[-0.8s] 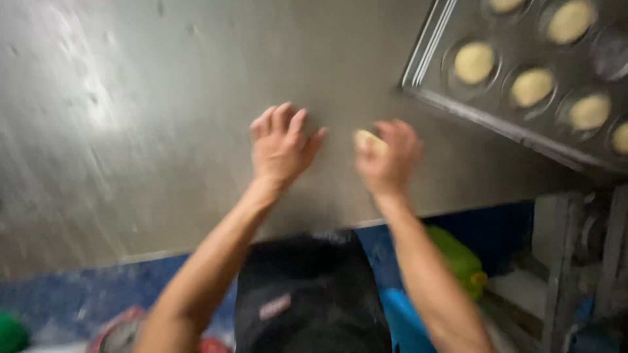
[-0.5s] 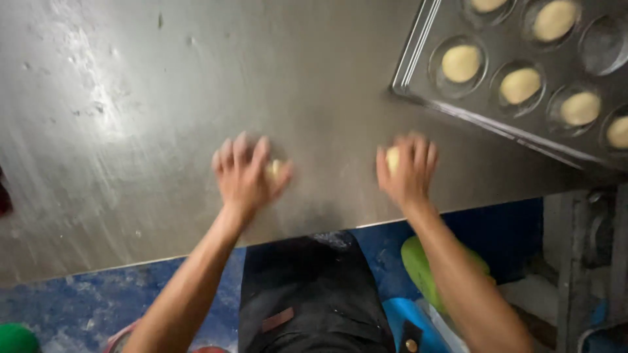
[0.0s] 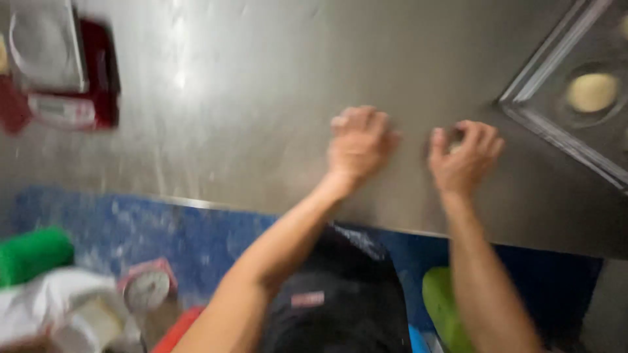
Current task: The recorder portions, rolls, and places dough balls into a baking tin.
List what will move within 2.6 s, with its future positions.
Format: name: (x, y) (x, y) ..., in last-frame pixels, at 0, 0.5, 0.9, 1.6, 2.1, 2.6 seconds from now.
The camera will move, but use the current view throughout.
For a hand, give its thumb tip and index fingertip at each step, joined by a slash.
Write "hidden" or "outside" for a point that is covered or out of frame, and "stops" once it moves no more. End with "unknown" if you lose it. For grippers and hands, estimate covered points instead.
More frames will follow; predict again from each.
small pale dough ball: (457, 147) (435, 170) (434, 167) (471, 158) (445, 163) hidden
left hand: (391, 135)/(380, 121) (394, 173)/(386, 154) (393, 163)/(389, 145) (383, 134)/(379, 126) (392, 136)/(388, 127) (376, 170)/(379, 155)
right hand: (438, 133)/(461, 128) (420, 165)/(432, 157) (422, 156)/(432, 159) (460, 141)/(470, 141) (428, 157)/(442, 154) (426, 182)/(434, 178)

